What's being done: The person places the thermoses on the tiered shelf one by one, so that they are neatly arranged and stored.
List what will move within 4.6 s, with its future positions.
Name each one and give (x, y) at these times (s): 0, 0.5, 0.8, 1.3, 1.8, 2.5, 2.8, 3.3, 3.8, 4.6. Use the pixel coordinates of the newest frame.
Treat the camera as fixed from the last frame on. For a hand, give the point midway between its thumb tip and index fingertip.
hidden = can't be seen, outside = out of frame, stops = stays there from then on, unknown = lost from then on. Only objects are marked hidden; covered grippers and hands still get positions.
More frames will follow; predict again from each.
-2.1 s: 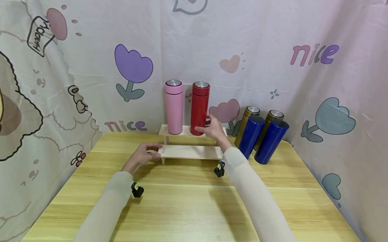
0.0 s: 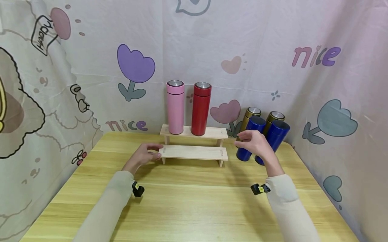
blue thermos: (250, 138) (250, 138) (250, 138) (250, 138) (250, 138) (251, 139) (251, 138) (250, 134) (248, 131) (245, 125)
right hand: (233, 140) (246, 148) (249, 152) (250, 157) (246, 153) (245, 151) (243, 152) (243, 145) (242, 143) (240, 137)

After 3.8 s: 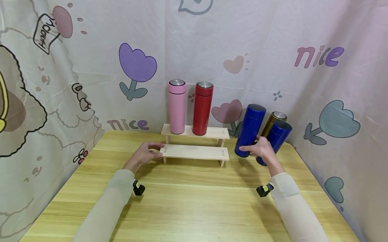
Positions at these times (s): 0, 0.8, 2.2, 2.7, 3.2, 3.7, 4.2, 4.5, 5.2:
blue thermos: (250, 131) (247, 125) (240, 116) (236, 114) (232, 112) (229, 110) (227, 110) stops
right hand: (244, 143) (241, 137) (234, 128) (229, 127) (226, 126) (224, 122) (221, 122) stops

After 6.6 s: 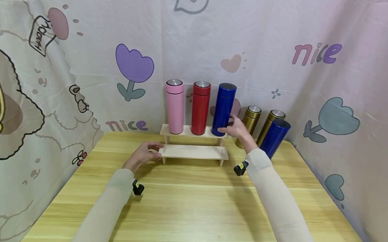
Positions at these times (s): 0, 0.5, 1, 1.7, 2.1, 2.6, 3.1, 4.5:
right hand: (220, 122) (231, 125) (240, 135) (257, 146) (267, 150) (272, 157) (271, 158) (267, 155)

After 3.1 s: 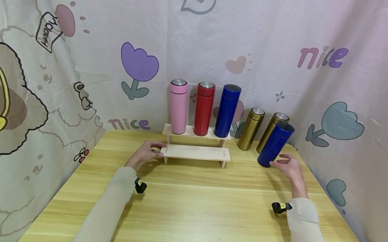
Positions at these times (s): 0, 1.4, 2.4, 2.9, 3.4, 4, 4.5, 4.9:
blue thermos: (276, 145) (276, 144) (275, 146) (270, 144) (264, 143) (260, 140) (251, 138) (245, 136)
right hand: (274, 161) (269, 158) (269, 156) (263, 154) (258, 154) (253, 150) (246, 148) (239, 147)

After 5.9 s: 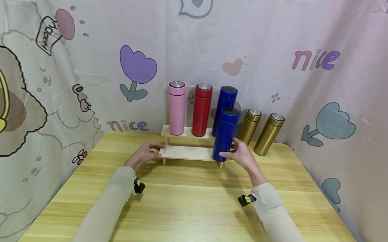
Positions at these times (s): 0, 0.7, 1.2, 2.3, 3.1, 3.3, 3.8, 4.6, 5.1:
blue thermos: (226, 135) (216, 132) (212, 131) (203, 130) (196, 132) (194, 132) (189, 132) (183, 131) (179, 131)
right hand: (221, 146) (212, 143) (207, 142) (198, 140) (192, 142) (190, 143) (186, 143) (179, 142) (175, 142)

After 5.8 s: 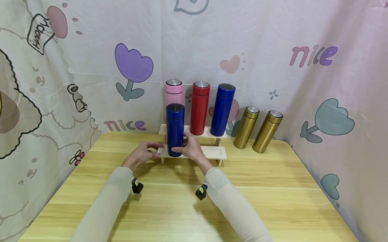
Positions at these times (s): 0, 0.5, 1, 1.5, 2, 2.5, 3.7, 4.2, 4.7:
right hand: (172, 142) (171, 142) (171, 141) (170, 141) (171, 141) (184, 141) (223, 141) (232, 140) (239, 141)

